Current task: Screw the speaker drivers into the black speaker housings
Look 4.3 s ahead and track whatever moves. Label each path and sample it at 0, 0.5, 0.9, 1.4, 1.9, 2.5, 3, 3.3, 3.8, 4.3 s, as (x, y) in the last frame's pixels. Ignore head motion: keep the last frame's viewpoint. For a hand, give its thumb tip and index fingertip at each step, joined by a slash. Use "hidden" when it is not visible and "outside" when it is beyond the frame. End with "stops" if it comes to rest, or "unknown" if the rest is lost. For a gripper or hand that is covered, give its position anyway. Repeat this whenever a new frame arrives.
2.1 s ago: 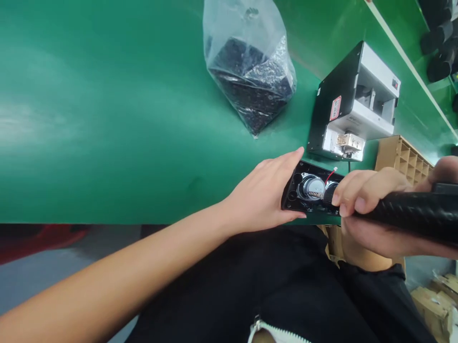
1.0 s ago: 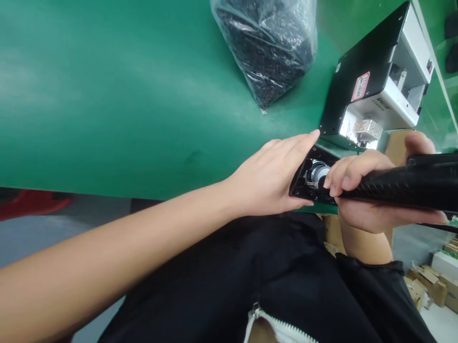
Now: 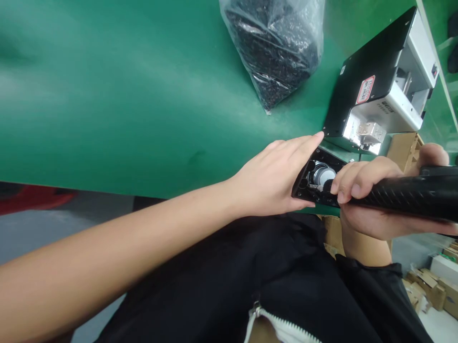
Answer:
black electric screwdriver: (401, 195) (405, 189) (408, 192) (409, 198) (404, 207) (406, 221) (405, 224) (405, 225) (406, 244) (411, 244)
right hand: outside/(434, 150) outside/(428, 149) outside/(431, 156) outside/(428, 170) (451, 245)/(430, 170) (397, 264)/(423, 208) (405, 250)/(437, 189) (396, 226)/(433, 188) (353, 249)/(431, 216) (387, 249)/(436, 228)

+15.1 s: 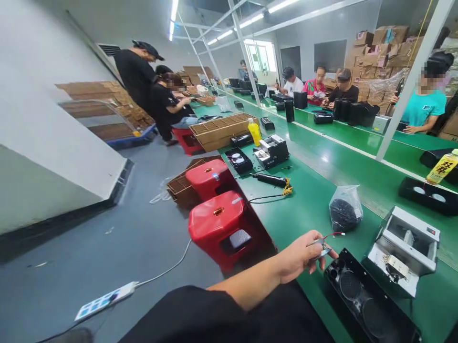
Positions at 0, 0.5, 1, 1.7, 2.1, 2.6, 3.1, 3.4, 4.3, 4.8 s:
round speaker driver with wire: (321, 249) (317, 245) (332, 245) (358, 289) (358, 290) (357, 286) (357, 284) (358, 281) (357, 281) hidden
round speaker driver with wire: hidden hidden outside outside (387, 329) (377, 322) (380, 322) (378, 322) (378, 316) hidden
left hand: (325, 246)/(321, 247) (319, 229)/(323, 249) (332, 254)/(336, 234) (350, 279)/(351, 288) (350, 282)/(353, 292) (351, 278)/(355, 288) (351, 279)/(357, 286) (353, 275)/(358, 283) (353, 276)/(359, 287) (354, 293)/(356, 298)

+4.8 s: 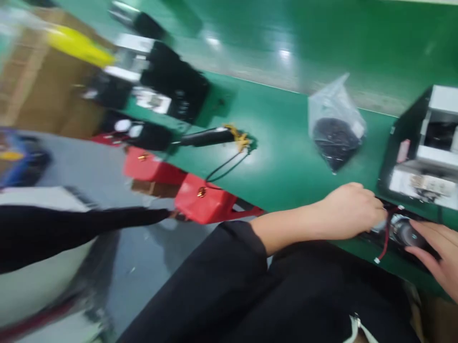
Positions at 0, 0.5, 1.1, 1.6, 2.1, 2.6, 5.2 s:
round speaker driver with wire: hidden hidden (372, 212) (370, 211) (369, 209) (352, 194) (352, 194)
left hand: (369, 218)/(371, 220) (375, 218)/(375, 220) (367, 216)/(371, 214) (365, 214)/(372, 211) (367, 212)/(369, 205) (358, 211)/(371, 205) (373, 216)/(385, 216)
right hand: (407, 246)/(402, 228) (411, 241)/(403, 224) (401, 237)/(394, 216) (435, 240)/(434, 214) outside unknown

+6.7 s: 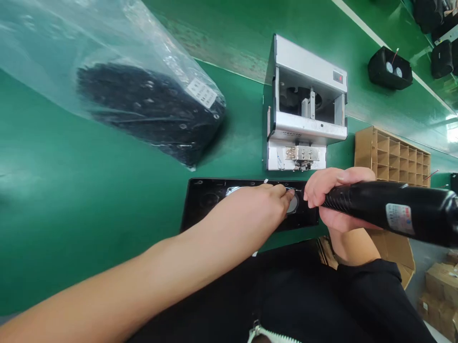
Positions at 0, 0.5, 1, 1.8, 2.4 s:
black electric screwdriver: (383, 205) (373, 205) (407, 146) (368, 229) (360, 235)
right hand: (337, 238)/(337, 180) (358, 251)/(339, 172) unknown

